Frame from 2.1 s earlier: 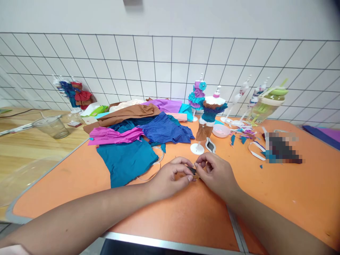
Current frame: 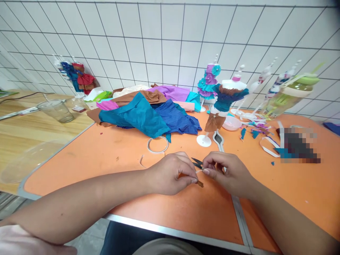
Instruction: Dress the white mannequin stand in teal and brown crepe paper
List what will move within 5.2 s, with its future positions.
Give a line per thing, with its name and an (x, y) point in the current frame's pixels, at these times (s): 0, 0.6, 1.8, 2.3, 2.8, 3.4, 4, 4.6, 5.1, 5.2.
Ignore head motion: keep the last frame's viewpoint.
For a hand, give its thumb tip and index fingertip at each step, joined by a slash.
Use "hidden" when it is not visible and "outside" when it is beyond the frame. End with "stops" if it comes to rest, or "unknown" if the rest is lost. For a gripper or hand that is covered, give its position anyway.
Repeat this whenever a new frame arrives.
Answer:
small pleated brown crepe paper piece: (199, 183) (202, 180) (198, 173) (192, 152) (194, 159) (195, 160) (195, 163) (194, 166) (194, 161) (194, 160)
left hand: (198, 180)/(201, 187) (200, 180)/(204, 183) (200, 174)/(201, 178) (191, 154)/(193, 158) (191, 159)/(195, 163) (194, 158)/(195, 159) (200, 163)/(194, 166) (195, 162)/(190, 158) (195, 160)/(193, 162) (196, 160)/(193, 162)
right hand: (205, 167)/(206, 170) (202, 161)/(199, 161) (196, 164)/(194, 164) (206, 155)/(208, 155) (195, 157)/(197, 157) (194, 158)/(199, 162) (198, 163)/(194, 156) (196, 168)/(197, 168) (196, 162)/(197, 163) (197, 162)/(196, 163)

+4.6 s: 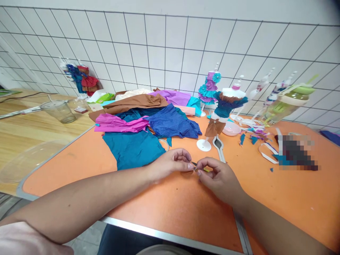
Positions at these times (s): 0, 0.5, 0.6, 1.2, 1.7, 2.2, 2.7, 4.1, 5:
small pleated brown crepe paper piece: (194, 170) (194, 165) (195, 164) (190, 177) (189, 178) (198, 174) (197, 161) (195, 160) (192, 163)
left hand: (196, 166)/(191, 162) (195, 164)/(193, 166) (196, 164)/(193, 166) (199, 170)/(189, 165) (200, 169)/(197, 171) (198, 177)/(197, 174) (197, 164)/(197, 157) (190, 153)/(188, 152) (191, 156)/(189, 153)
right hand: (197, 172)/(197, 172) (196, 167)/(197, 167) (197, 167)/(196, 167) (196, 171)/(196, 170) (196, 171)/(202, 171) (196, 179)/(200, 173) (192, 165)/(194, 169) (192, 167)/(194, 168) (195, 166)/(197, 168)

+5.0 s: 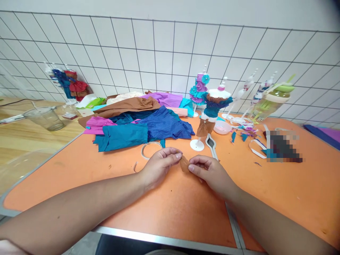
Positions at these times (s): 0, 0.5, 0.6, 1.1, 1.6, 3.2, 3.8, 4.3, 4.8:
small pleated brown crepe paper piece: (185, 164) (185, 164) (186, 167) (187, 164) (205, 152) (212, 122) (214, 121) stops
white mannequin stand with teal and brown dress: (209, 117) (209, 117) (209, 117) (209, 117) (209, 117) (211, 108) (212, 106) (214, 105) (216, 106)
left hand: (183, 157)/(181, 155) (186, 164)/(181, 151) (188, 168)/(181, 156) (186, 167)/(179, 159) (192, 139)/(188, 120) (217, 96)/(210, 98) (225, 95)/(215, 97) (229, 100)/(220, 98) (229, 99)/(221, 96)
right hand: (188, 167)/(190, 168) (191, 165)/(190, 165) (188, 167)/(188, 167) (188, 165)/(186, 164) (210, 144)/(208, 146) (220, 115)/(218, 119) (220, 113)/(219, 117) (221, 112)/(220, 116) (222, 113)/(228, 115)

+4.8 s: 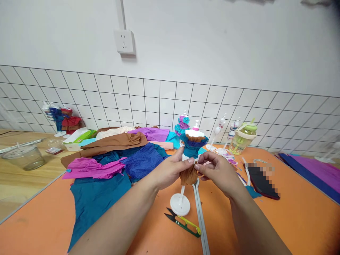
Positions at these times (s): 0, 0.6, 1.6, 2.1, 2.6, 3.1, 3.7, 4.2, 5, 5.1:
small pleated brown crepe paper piece: (189, 175) (183, 162) (184, 157) (183, 156) (185, 159) (175, 154) (183, 178) (179, 168) (174, 161) (178, 156)
white mannequin stand with teal and brown dress: (190, 157) (179, 146) (172, 146) (171, 145) (174, 147) (168, 140) (185, 159) (179, 152) (173, 145) (175, 141)
left hand: (195, 160)/(194, 148) (187, 148)/(185, 144) (179, 147)/(171, 144) (178, 144)/(171, 142) (180, 146)/(174, 143) (176, 140)/(173, 137) (186, 177)/(190, 149) (185, 163)/(185, 150) (168, 144)/(176, 140) (169, 140)/(175, 140)
right hand: (194, 166)/(201, 165) (194, 160)/(194, 167) (182, 166)/(184, 162) (179, 168)/(180, 163) (186, 162)/(184, 164) (189, 165)/(192, 167) (187, 164)/(197, 164) (181, 169)/(194, 165) (176, 175)/(170, 178) (179, 170)/(173, 172)

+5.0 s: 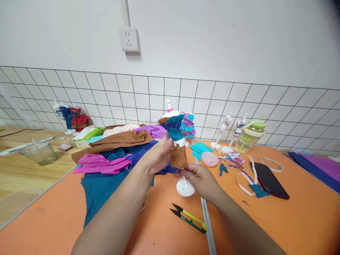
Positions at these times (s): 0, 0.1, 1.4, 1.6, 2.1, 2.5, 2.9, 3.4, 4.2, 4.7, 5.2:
small pleated brown crepe paper piece: (179, 157) (182, 152) (192, 148) (192, 148) (188, 151) (186, 163) stops
white mannequin stand with teal and brown dress: (178, 142) (180, 137) (194, 134) (193, 134) (188, 138) (189, 152) (189, 154) stops
yellow and green thread snips: (190, 218) (190, 218) (190, 218) (190, 218) (190, 218) (190, 218) (190, 218) (190, 218) (186, 216) (186, 215) (190, 211)
small flat brown crepe paper piece: hidden hidden hidden hidden hidden hidden hidden hidden (134, 170) (134, 170) (120, 157)
left hand: (174, 139)/(182, 136) (175, 136)/(180, 136) (188, 151)/(186, 138) (189, 151)/(186, 138) (184, 142)/(181, 133) (180, 149)/(179, 138) (139, 208)/(137, 206) (132, 217)/(131, 218) (130, 176)/(135, 164) (138, 171)/(138, 170) (117, 155)/(118, 154)
right hand: (181, 171)/(175, 174) (184, 167)/(178, 169) (190, 159)/(185, 160) (190, 159)/(185, 159) (188, 163)/(182, 163) (188, 170)/(183, 170) (186, 171)/(182, 171) (209, 181)/(204, 181) (193, 224)/(199, 219) (193, 224)/(198, 219) (195, 218)/(199, 215)

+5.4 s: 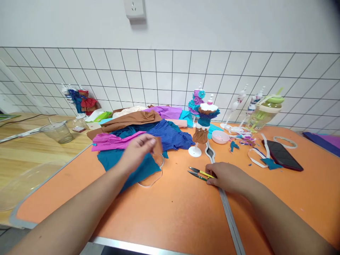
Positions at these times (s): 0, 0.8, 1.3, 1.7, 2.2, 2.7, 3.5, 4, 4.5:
small flat brown crepe paper piece: (157, 147) (178, 180) (182, 177) (182, 179) (181, 179) (182, 180) (181, 170) (181, 164) (177, 161)
left hand: (156, 141)/(155, 143) (173, 173)/(179, 169) (175, 182)/(179, 184) (178, 181)/(180, 184) (177, 181)/(179, 183) (178, 181)/(181, 183) (179, 170)/(177, 168) (178, 160)/(177, 159) (184, 168)/(185, 164)
right hand: (209, 182)/(212, 179) (188, 182)/(188, 186) (188, 181)/(189, 186) (188, 181)/(185, 184) (189, 181)/(186, 184) (187, 180)/(187, 185) (194, 171)/(193, 173) (196, 169)/(195, 170) (185, 174)/(184, 176)

